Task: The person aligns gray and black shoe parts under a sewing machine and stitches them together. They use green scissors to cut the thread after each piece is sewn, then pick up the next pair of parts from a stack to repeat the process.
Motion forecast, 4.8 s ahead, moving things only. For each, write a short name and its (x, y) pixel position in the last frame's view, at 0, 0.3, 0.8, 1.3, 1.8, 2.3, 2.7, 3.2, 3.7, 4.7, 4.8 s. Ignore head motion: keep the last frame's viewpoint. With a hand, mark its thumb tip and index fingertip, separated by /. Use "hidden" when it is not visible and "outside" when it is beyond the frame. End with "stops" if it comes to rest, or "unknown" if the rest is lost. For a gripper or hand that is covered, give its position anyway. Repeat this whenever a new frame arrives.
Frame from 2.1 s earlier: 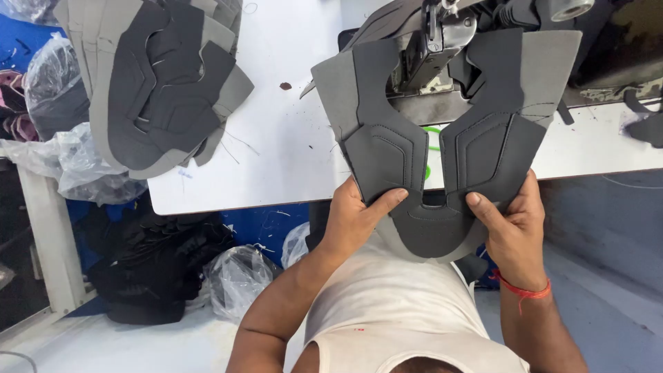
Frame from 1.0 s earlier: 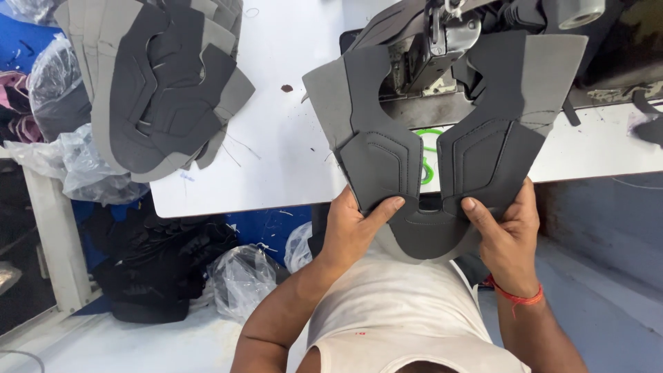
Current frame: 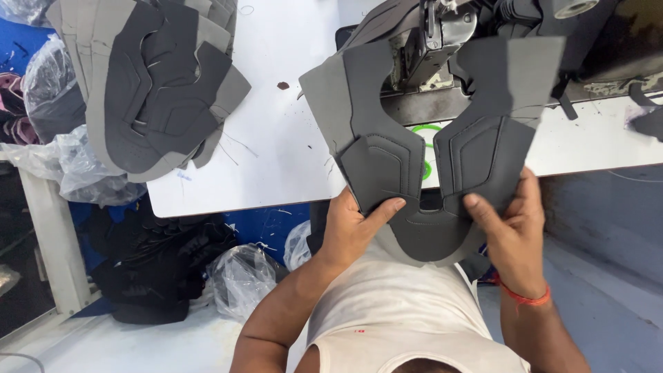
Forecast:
gray and black shoe upper: (433, 174) (421, 171) (421, 169) (432, 169) (431, 160) (436, 158) (434, 157) (437, 159) (445, 168) (433, 156) (431, 153)
left hand: (400, 203)/(395, 189) (405, 207)/(402, 189) (413, 221)/(408, 197) (418, 224)/(413, 193) (416, 214)/(411, 185) (414, 204)/(403, 164) (413, 214)/(400, 160) (408, 194)/(394, 154) (421, 185)/(382, 182) (396, 140)/(373, 154) (395, 134)/(377, 147)
right hand: (469, 197)/(495, 160) (461, 206)/(461, 174) (438, 220)/(446, 203) (445, 223)/(453, 207) (441, 213)/(449, 196) (445, 210)/(457, 193) (442, 210)/(451, 196) (443, 213)/(453, 195) (450, 218)/(460, 200) (441, 213)/(470, 145) (440, 209)/(469, 141)

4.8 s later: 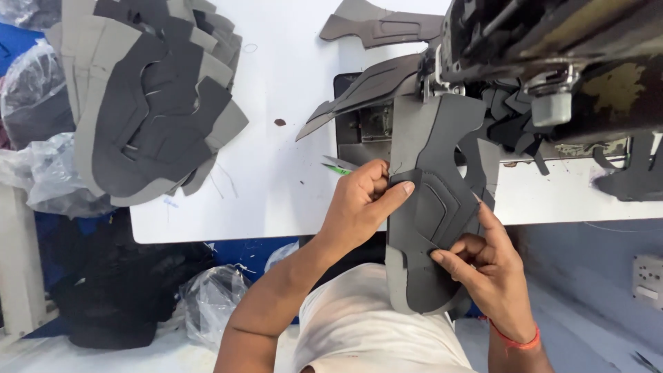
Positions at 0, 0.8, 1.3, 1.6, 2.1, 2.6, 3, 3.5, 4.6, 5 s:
gray and black shoe upper: (437, 205) (438, 169) (439, 158) (438, 147) (443, 141) (443, 136) (444, 126) (439, 127) (444, 130) (449, 125)
gray and black shoe upper: (375, 81) (375, 81) (375, 81) (375, 81) (375, 81) (375, 81) (375, 81) (350, 58) outside outside
left hand: (408, 187)/(389, 196) (411, 142)/(401, 148) (410, 110)/(403, 117) (410, 95)/(402, 104) (408, 84)/(404, 90) (419, 113)/(405, 87) (419, 94)/(395, 56) (399, 70)/(403, 67) (439, 141)/(396, 87) (442, 141)/(401, 73)
right hand: (439, 256)/(469, 196) (448, 216)/(476, 152) (446, 191)/(477, 120) (444, 179)/(479, 106) (451, 161)/(476, 85) (455, 154)/(490, 84) (456, 131)/(494, 69) (450, 133)/(472, 145) (462, 140)/(490, 85) (457, 137)/(468, 107)

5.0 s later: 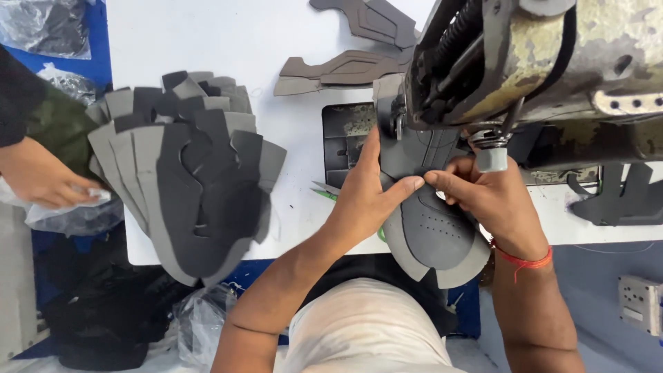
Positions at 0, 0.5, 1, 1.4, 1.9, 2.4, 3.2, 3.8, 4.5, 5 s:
gray and black shoe upper: (425, 166) (412, 165) (410, 157) (385, 157) (376, 161) (372, 165) (386, 150) (410, 154) (413, 153) (396, 149)
left hand: (419, 180)/(381, 117) (391, 173)/(373, 126) (389, 150)/(370, 105) (384, 128)/(394, 80) (386, 152)/(391, 108) (382, 158)/(389, 100) (382, 121)/(393, 68) (388, 120)/(393, 67) (392, 113)/(397, 93) (386, 137)/(376, 80)
right hand: (432, 177)/(443, 149) (428, 174)/(450, 115) (430, 157)/(444, 136) (405, 154)/(416, 117) (406, 152)/(416, 122) (419, 143)/(415, 123) (427, 202)/(420, 200) (420, 176)/(408, 175) (445, 169)/(438, 162) (418, 182)/(442, 149)

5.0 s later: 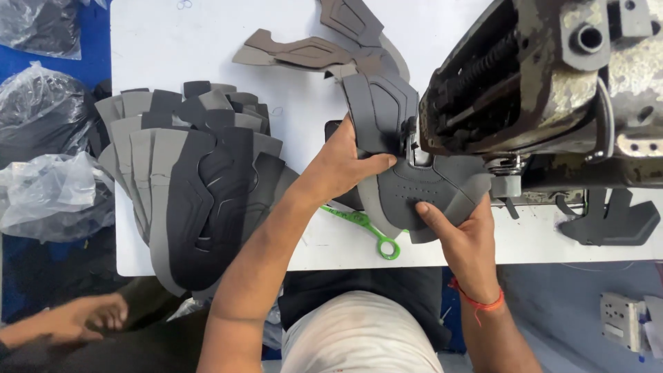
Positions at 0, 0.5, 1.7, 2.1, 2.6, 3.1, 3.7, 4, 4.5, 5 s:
gray and black shoe upper: (342, 50) (342, 50) (342, 50) (339, 46) (287, 100) (280, 140) (298, 85) (287, 68) stops
green scissors: (365, 223) (365, 223) (365, 223) (365, 242) (370, 245) (319, 218) (349, 221) (377, 215) (382, 220) (385, 220)
left hand: (392, 162)/(383, 107) (393, 158)/(377, 120) (323, 136)/(304, 119) (339, 78)/(325, 43) (292, 107)/(279, 97) (283, 181)/(253, 130) (259, 127)/(233, 103) (274, 188)/(252, 161) (251, 195)/(221, 174) (374, 147)/(382, 171)
right hand: (421, 206)/(443, 175) (435, 190)/(437, 175) (399, 253)/(396, 230) (386, 262)/(396, 250) (387, 274)/(394, 272) (320, 255)/(351, 241) (365, 253)/(366, 251) (391, 244)/(397, 227) (398, 258)/(406, 248) (428, 215)/(451, 178)

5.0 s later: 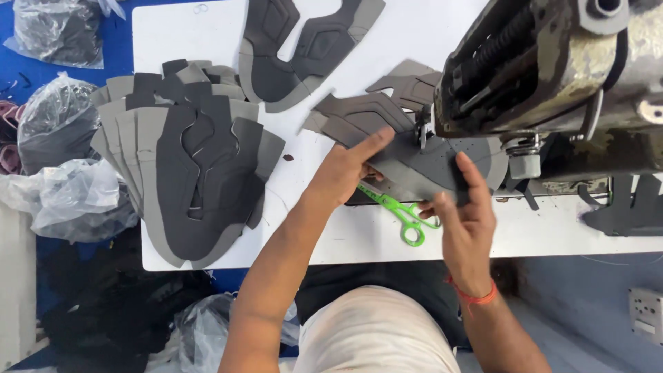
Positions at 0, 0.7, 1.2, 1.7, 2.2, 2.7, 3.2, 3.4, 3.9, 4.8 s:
gray and black shoe upper: (414, 150) (382, 137) (367, 107) (391, 125) stops
gray and black shoe upper: (202, 181) (202, 181) (202, 181) (202, 181) (202, 181) (202, 181) (202, 181) (202, 181) (195, 184) (411, 261)
small black fabric strip: hidden hidden hidden hidden hidden hidden hidden (497, 200) (397, 266) (418, 225)
left hand: (380, 129)/(390, 155) (385, 150)/(389, 151) (384, 117)/(387, 114) (392, 205)/(386, 181) (372, 236)/(370, 232) (371, 241)/(366, 239) (328, 148)/(358, 156) (303, 160)/(313, 166) (179, 193)/(131, 194) (346, 268)/(347, 232)
right hand: (438, 194)/(459, 156) (449, 166)/(462, 144) (457, 129)/(451, 149) (497, 172)/(502, 162) (536, 121)/(534, 123) (481, 192)/(484, 187) (472, 212)/(470, 194) (491, 221)/(496, 210) (426, 290)/(421, 277) (447, 275)/(444, 263)

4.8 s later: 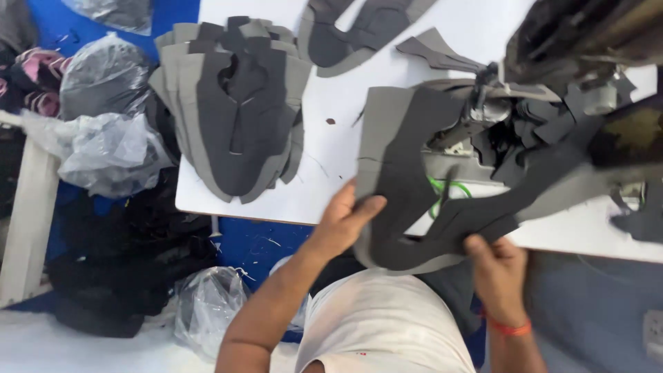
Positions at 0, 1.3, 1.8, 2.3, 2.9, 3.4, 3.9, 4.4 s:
gray and black shoe upper: (440, 212) (450, 200) (438, 205) (435, 209) (437, 211) (462, 212) stops
left hand: (381, 201)/(385, 172) (436, 226)/(431, 205) (408, 218)/(411, 202) (415, 231)/(413, 207) (425, 245)/(424, 234) (436, 234)/(432, 224) (434, 233)/(432, 223) (437, 238)/(436, 226)
right hand: (472, 238)/(469, 228) (439, 240)/(442, 222) (463, 237)/(453, 216) (441, 245)/(448, 219) (444, 251)/(454, 222) (483, 253)/(489, 235) (481, 251)/(486, 234) (499, 244)/(507, 224)

